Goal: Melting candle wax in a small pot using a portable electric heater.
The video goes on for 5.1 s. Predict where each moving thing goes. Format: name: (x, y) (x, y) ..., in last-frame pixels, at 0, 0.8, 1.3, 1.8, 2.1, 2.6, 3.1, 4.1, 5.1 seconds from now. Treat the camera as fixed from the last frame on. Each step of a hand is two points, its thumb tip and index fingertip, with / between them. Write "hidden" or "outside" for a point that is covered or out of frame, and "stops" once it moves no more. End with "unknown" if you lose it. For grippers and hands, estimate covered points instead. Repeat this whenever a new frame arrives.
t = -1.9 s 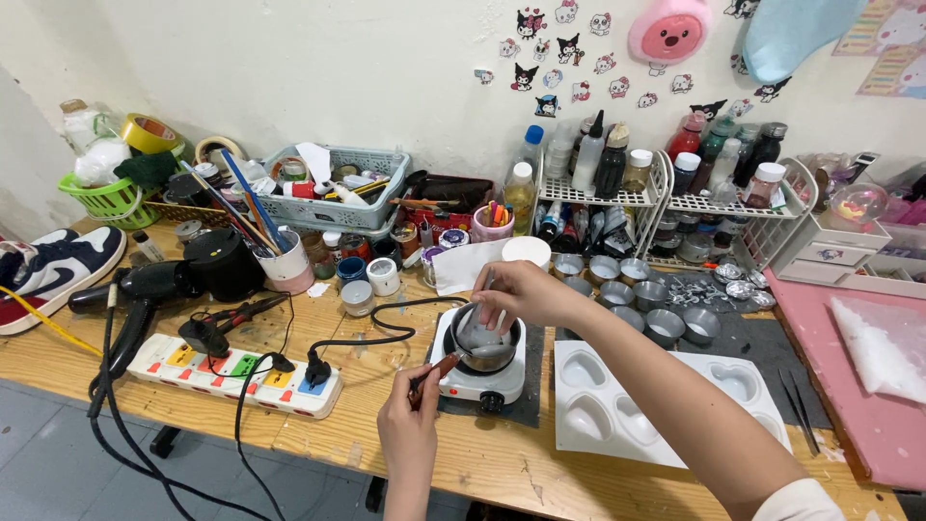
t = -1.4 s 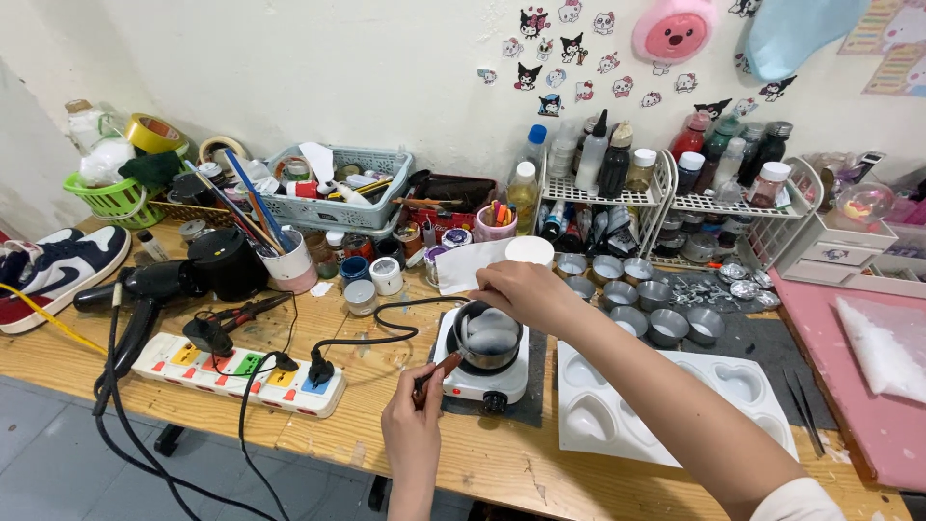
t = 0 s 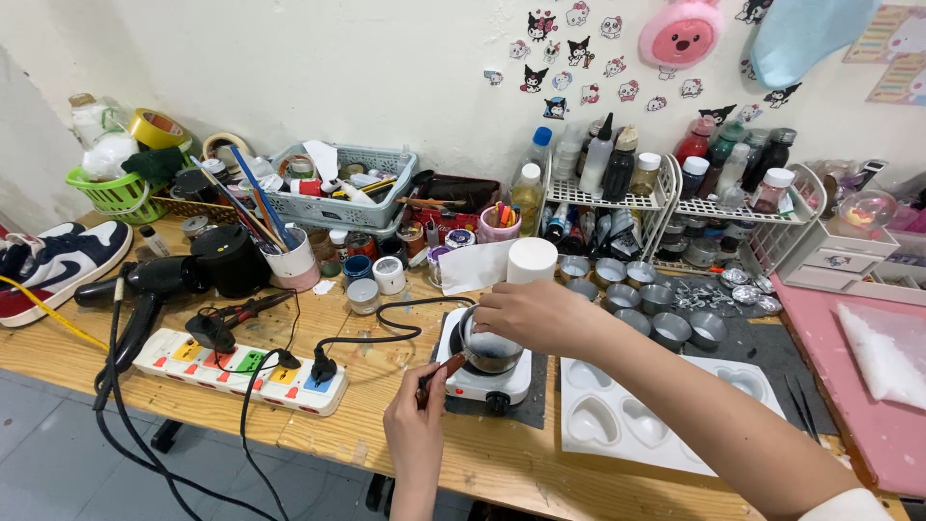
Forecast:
metal spoon: (472, 324) (522, 320) (522, 317) (543, 304) (547, 299) (498, 342) (497, 337) (494, 326) (485, 318)
right hand: (491, 333)/(488, 322) (536, 344)/(536, 334) (546, 326)/(540, 322) (594, 277)/(571, 292) (598, 274)/(576, 287) (510, 350)/(504, 338) (518, 335)/(511, 327) (514, 332)/(506, 324) (502, 326)/(497, 320)

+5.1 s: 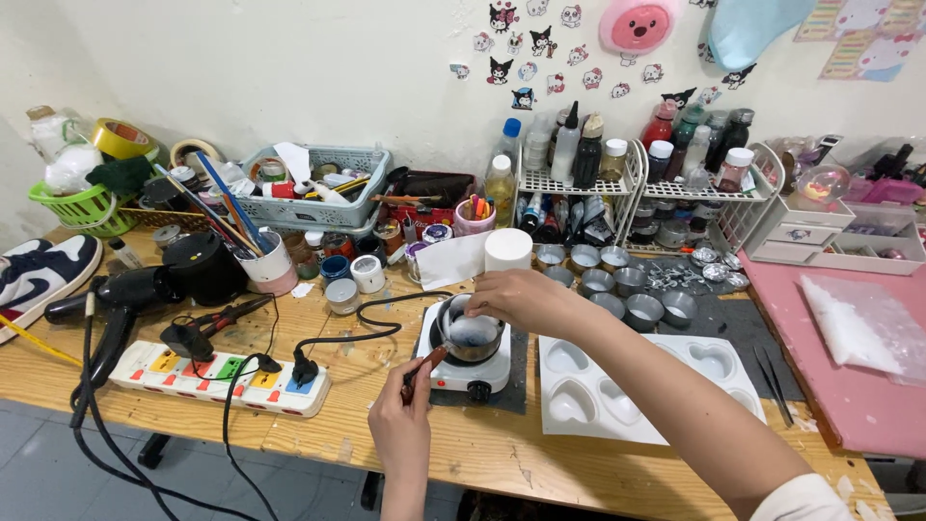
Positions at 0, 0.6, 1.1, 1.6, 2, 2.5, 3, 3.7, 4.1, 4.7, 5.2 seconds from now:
metal spoon: (460, 308) (504, 307) (501, 304) (479, 315) (488, 299) (503, 319) (513, 300) (508, 297) (501, 344) (501, 330) (488, 324)
right hand: (477, 315)/(472, 310) (526, 302)/(516, 303) (523, 292)/(512, 299) (506, 310)/(498, 311) (509, 306)/(500, 300) (525, 323)/(517, 317) (530, 316)/(526, 306) (543, 292)/(527, 295) (522, 361)/(518, 351) (524, 359)/(515, 344) (507, 345)/(501, 328)

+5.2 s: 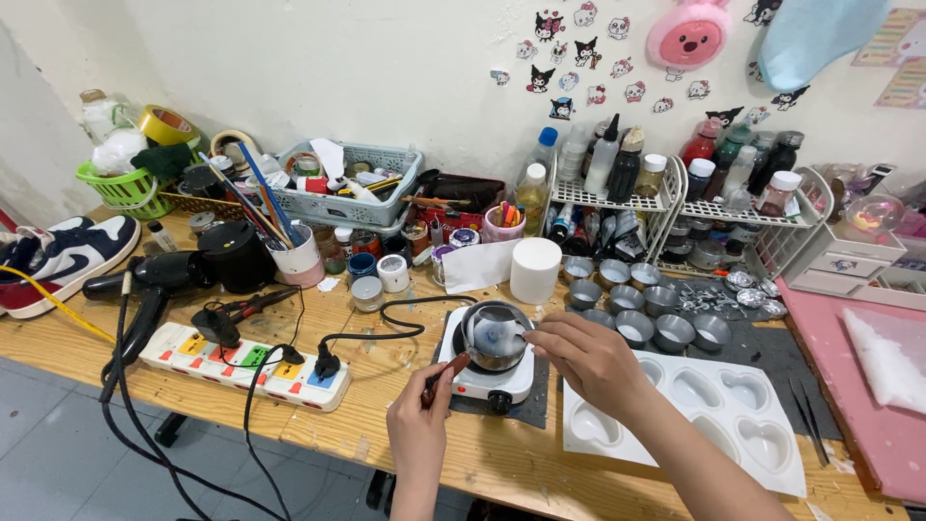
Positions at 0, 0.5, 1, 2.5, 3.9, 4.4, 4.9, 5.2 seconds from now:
metal spoon: (515, 333) (526, 334) (556, 331) (565, 308) (531, 302) (541, 314) (529, 305) (528, 311)
left hand: (448, 375)/(445, 371) (449, 377)/(446, 371) (449, 375)/(444, 370) (413, 294)/(406, 299) (412, 307)/(413, 319) (421, 339)/(424, 348) (480, 391)/(477, 384) (500, 391)/(520, 404)
right hand: (534, 355)/(529, 337) (549, 364)/(545, 350) (582, 327)/(578, 327) (593, 311)/(583, 309) (544, 308)/(544, 304) (554, 316)/(551, 312) (549, 324)/(544, 314) (551, 330)/(545, 319)

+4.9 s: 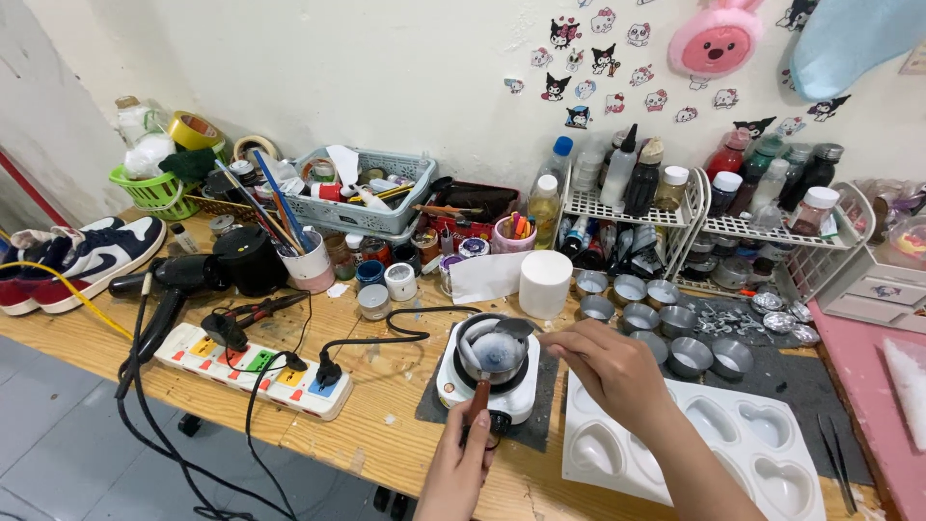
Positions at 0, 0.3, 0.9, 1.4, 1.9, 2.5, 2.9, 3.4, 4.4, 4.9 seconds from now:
metal spoon: (532, 331) (531, 337) (537, 336) (529, 354) (532, 340) (525, 355) (543, 331) (539, 358) (558, 330) (561, 328)
left hand: (481, 415)/(480, 406) (502, 417)/(523, 432) stops
right hand: (553, 353)/(548, 341) (555, 359)/(549, 347) (564, 361)/(558, 346) (557, 381)/(546, 368) (553, 377)/(545, 358) (542, 371)/(538, 353) (564, 360)/(562, 346) (568, 384)/(559, 370) (582, 335)/(574, 328) (580, 335)/(574, 329)

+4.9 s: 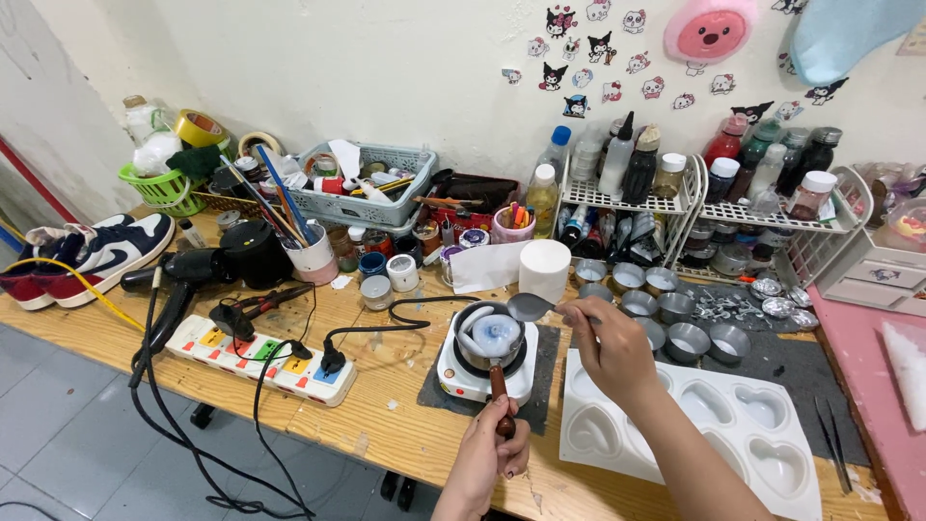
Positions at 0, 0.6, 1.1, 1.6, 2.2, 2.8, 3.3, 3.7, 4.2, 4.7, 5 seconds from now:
metal spoon: (551, 308) (539, 326) (540, 321) (546, 316) (555, 306) (534, 318) (533, 330) (521, 358) (524, 342) (516, 350) (525, 322)
left hand: (502, 396)/(516, 414) (501, 392)/(512, 416) (501, 391)/(512, 416) (500, 390)/(512, 416) (496, 390)/(503, 417) (464, 381)/(458, 416) (446, 379)/(448, 393) (434, 370)/(443, 381) stops
right hand: (569, 314)/(564, 309) (567, 308)/(553, 315) (585, 294)/(564, 306) (580, 307)/(566, 310) (582, 299)/(575, 301) (556, 332)/(550, 324) (554, 341)/(556, 335) (544, 362)/(543, 360) (550, 350)/(549, 347) (534, 370)/(530, 359) (545, 347)/(543, 338)

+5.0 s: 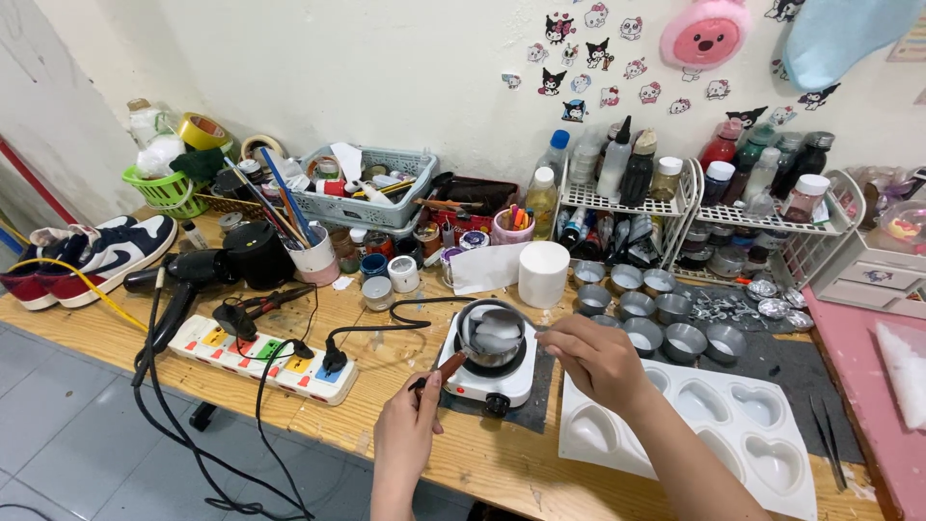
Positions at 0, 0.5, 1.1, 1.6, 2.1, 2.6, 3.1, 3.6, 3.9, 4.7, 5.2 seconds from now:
metal spoon: (524, 323) (529, 309) (511, 336) (519, 327) (533, 309) (517, 310) (509, 307) (486, 330) (478, 314) (475, 311) (475, 322)
right hand: (543, 348)/(542, 339) (552, 329)/(549, 321) (530, 361)/(522, 345) (550, 345)/(542, 338) (551, 329)/(549, 318) (534, 326)/(531, 314) (519, 324)/(524, 316) (522, 332)/(496, 329) (500, 324)/(502, 315) (494, 308)/(494, 302) (487, 315)/(478, 314)

